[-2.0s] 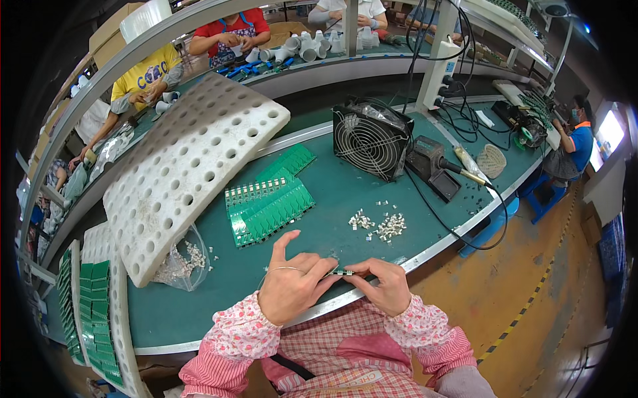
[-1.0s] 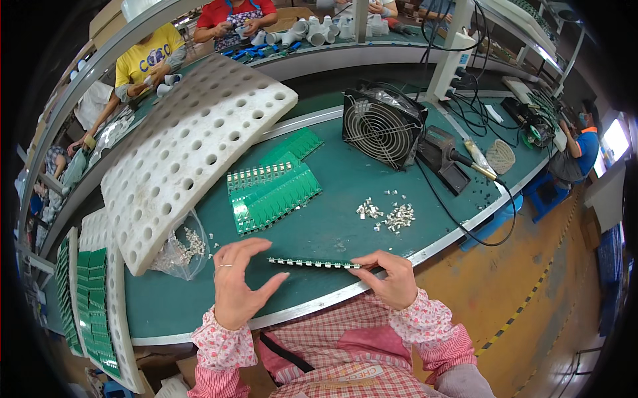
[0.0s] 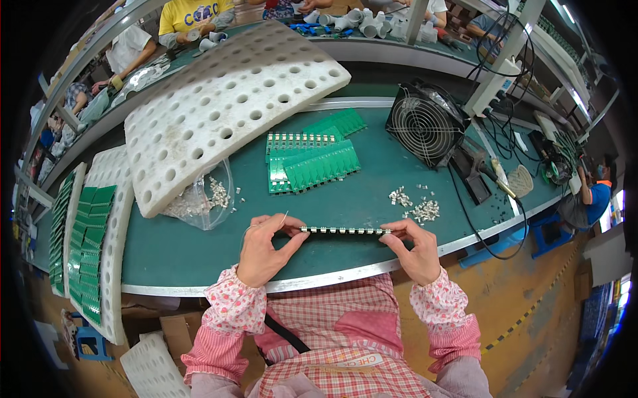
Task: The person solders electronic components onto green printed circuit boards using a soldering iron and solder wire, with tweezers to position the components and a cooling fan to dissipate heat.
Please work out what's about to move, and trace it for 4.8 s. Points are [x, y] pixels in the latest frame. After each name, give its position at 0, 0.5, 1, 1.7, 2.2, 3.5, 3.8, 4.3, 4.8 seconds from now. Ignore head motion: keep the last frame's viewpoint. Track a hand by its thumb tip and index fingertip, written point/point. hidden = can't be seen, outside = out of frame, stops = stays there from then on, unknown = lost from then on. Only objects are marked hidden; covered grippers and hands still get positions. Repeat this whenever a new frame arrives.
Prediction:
green circuit board panel: [345, 231] [348, 250] [351, 251] [352, 244] stops
soldering iron: [493, 177] [493, 177] [493, 177] [493, 177] [517, 226] [445, 271] [450, 270] [439, 273] [437, 275]
thin solder wire: [259, 225] [268, 259] [269, 270] [303, 270] [323, 262] [331, 260] stops
left hand: [303, 237]/[299, 227] [303, 266]/[311, 259] [305, 275]/[314, 266] [339, 279]/[334, 285] [366, 272]/[360, 274] [374, 272]/[369, 270] [371, 272]/[366, 273] stops
right hand: [384, 237]/[386, 228] [390, 263]/[390, 251] [396, 266]/[397, 252] [497, 213]/[483, 205] [515, 224]/[516, 219] [441, 276]/[442, 271] [449, 276]/[449, 271] [439, 279]/[437, 274] [437, 279]/[436, 275]

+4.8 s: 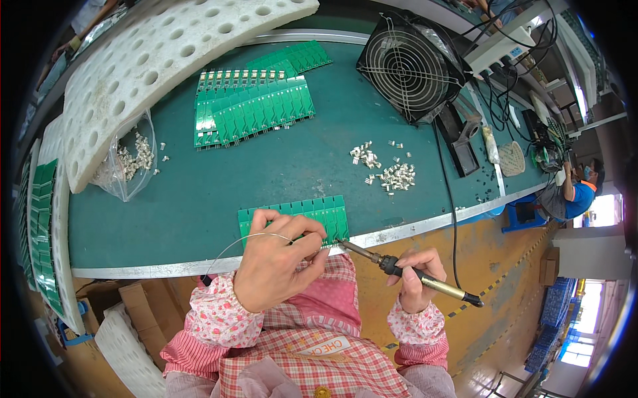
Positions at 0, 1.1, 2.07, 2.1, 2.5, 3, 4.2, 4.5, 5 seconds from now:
soldering iron: [405, 271] [397, 274] [396, 274] [395, 274] [386, 274] [392, 276] [377, 277] stops
thin solder wire: [264, 234] [256, 238] [246, 242] [247, 242] [252, 241] [249, 245] [231, 255] [236, 256] [251, 250]
left hand: [319, 253]/[309, 256] [310, 257]/[301, 258] [299, 256]/[291, 256] [298, 256]/[290, 256] [302, 254]/[296, 255] [300, 253]/[294, 256] [277, 258]/[271, 260] [281, 258]/[276, 260] [294, 258]/[292, 254]
right hand: [404, 269]/[404, 261] [397, 271]/[397, 262] [400, 271]/[399, 262] [397, 271]/[396, 262] [387, 270]/[388, 263] [393, 271]/[394, 264] [382, 269]/[381, 264] stops

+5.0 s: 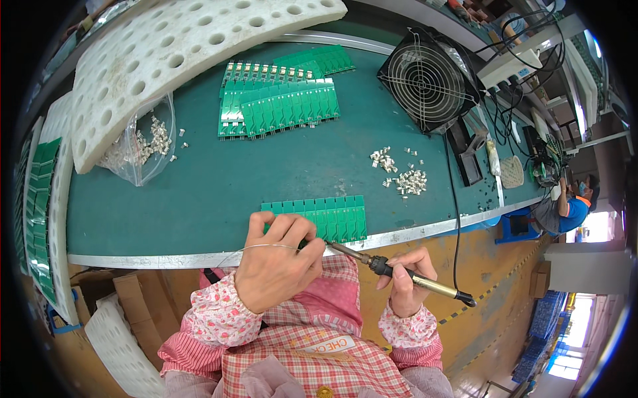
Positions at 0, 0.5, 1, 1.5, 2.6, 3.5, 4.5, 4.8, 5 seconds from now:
soldering iron: [396, 272] [398, 273] [387, 273] [386, 274] [378, 275] [342, 271] [372, 290] [368, 286] [368, 282]
thin solder wire: [268, 245] [251, 246] [257, 247] [256, 248] [249, 249] [264, 273] [227, 252] stops
left hand: [310, 254]/[310, 250] [298, 257]/[296, 254] [300, 255]/[300, 252] [300, 254]/[300, 253] [291, 254]/[291, 251] [308, 284]/[294, 283] [271, 261]/[264, 261] stops
right hand: [395, 265]/[394, 262] [399, 269]/[399, 262] [386, 267]/[384, 263] [384, 269]/[384, 265] [374, 270]/[374, 265] [334, 286]/[321, 277] [362, 289]/[369, 280] [362, 282]/[366, 275] [361, 278]/[364, 272]

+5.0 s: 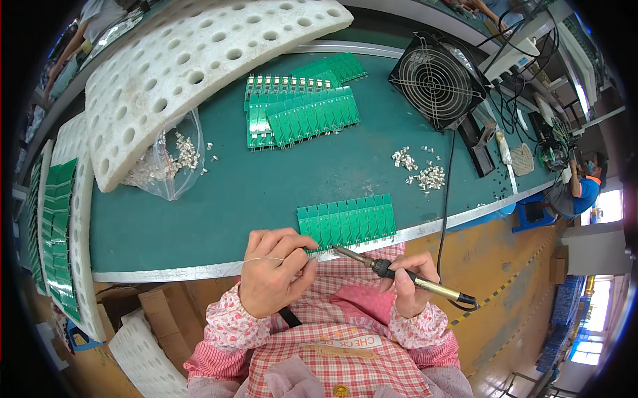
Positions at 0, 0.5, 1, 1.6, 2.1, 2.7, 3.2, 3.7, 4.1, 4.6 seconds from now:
soldering iron: [400, 275] [399, 279] [406, 276] [399, 273] [403, 275] [392, 272] [391, 276] [387, 274] [383, 274] [393, 275]
right hand: [394, 271]/[396, 265] [392, 276]/[395, 271] [400, 274]/[404, 267] [393, 270]/[396, 265] [397, 272]/[400, 265] [384, 270]/[388, 264] [383, 273]/[388, 268] [380, 271]/[383, 266] [376, 272]/[379, 265] [383, 271]/[385, 266]

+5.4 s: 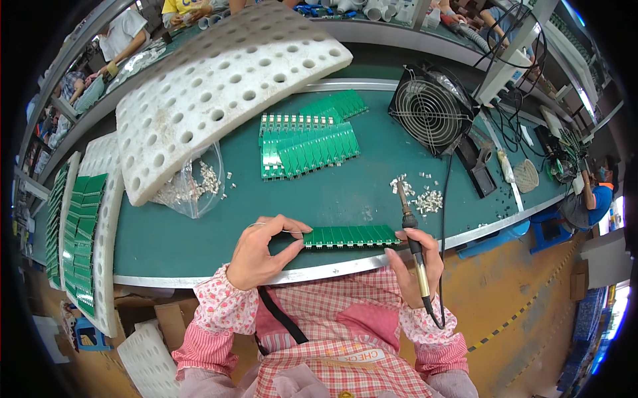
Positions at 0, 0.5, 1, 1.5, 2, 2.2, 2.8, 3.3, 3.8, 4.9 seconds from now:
green circuit board panel: [350, 237] [352, 230] [351, 232] [350, 231] [351, 225] [332, 185] [313, 146] [338, 226] [324, 238] [324, 238]
soldering iron: [413, 239] [415, 230] [415, 231] [412, 234] [413, 230] [422, 229] [425, 230] [395, 230] [392, 235] [404, 240]
thin solder wire: [263, 224] [258, 220] [257, 221] [260, 222] [283, 221] [254, 197] [230, 179] [241, 198] [182, 117] [188, 94]
white perforated foam tray: [221, 85] [221, 85] [221, 85] [221, 85] [221, 85] [221, 85] [221, 85] [221, 85] [226, 79] [247, 57]
left hand: [295, 245]/[294, 237] [298, 235]/[296, 229] [307, 242]/[298, 228] [309, 240]/[303, 224] [309, 233]/[304, 221] [291, 203]/[284, 191] [274, 176]/[270, 169] [292, 225]/[299, 214] [224, 129]/[210, 121] [216, 117]/[217, 100]
right hand: [387, 253]/[406, 232] [389, 237]/[409, 217] [389, 238]/[410, 218] [386, 237]/[407, 218] [388, 235]/[408, 215] [401, 233]/[419, 215] [415, 232]/[423, 215] [375, 243]/[387, 217] [373, 243]/[385, 224] [393, 241]/[401, 227]

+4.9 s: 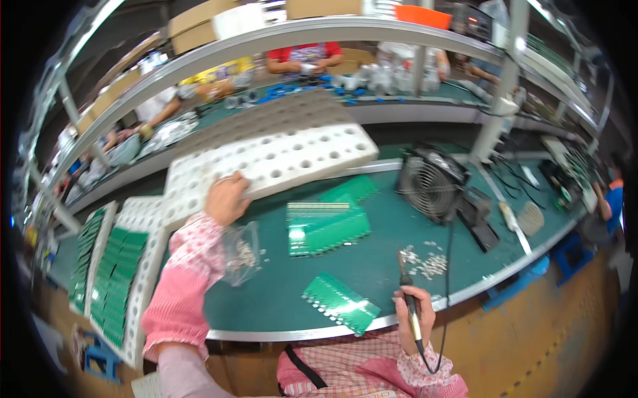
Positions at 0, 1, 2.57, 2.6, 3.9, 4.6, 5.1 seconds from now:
soldering iron: [409, 299] [496, 217] [490, 217] [490, 217] [490, 217] [380, 308] [378, 298]
thin solder wire: [220, 181] [212, 214] [189, 174] [193, 175] [290, 310] [295, 334] [293, 287]
white perforated foam tray: [267, 147] [246, 160] [230, 142] [233, 142] [267, 162] stops
roll of clear tape: hidden hidden [249, 191] [254, 192] [266, 200] stops
left hand: [245, 202]/[245, 188] [247, 220]/[240, 208] [220, 176]/[218, 160] [223, 178]/[221, 163] [326, 309]/[322, 313] [333, 338]/[326, 338] [330, 291]/[324, 291]
right hand: [399, 301]/[405, 289] [499, 219]/[490, 220] [262, 211]/[266, 196] [263, 207]/[266, 194] [511, 208]/[491, 208] [371, 326]/[370, 318] [363, 319]/[363, 299]

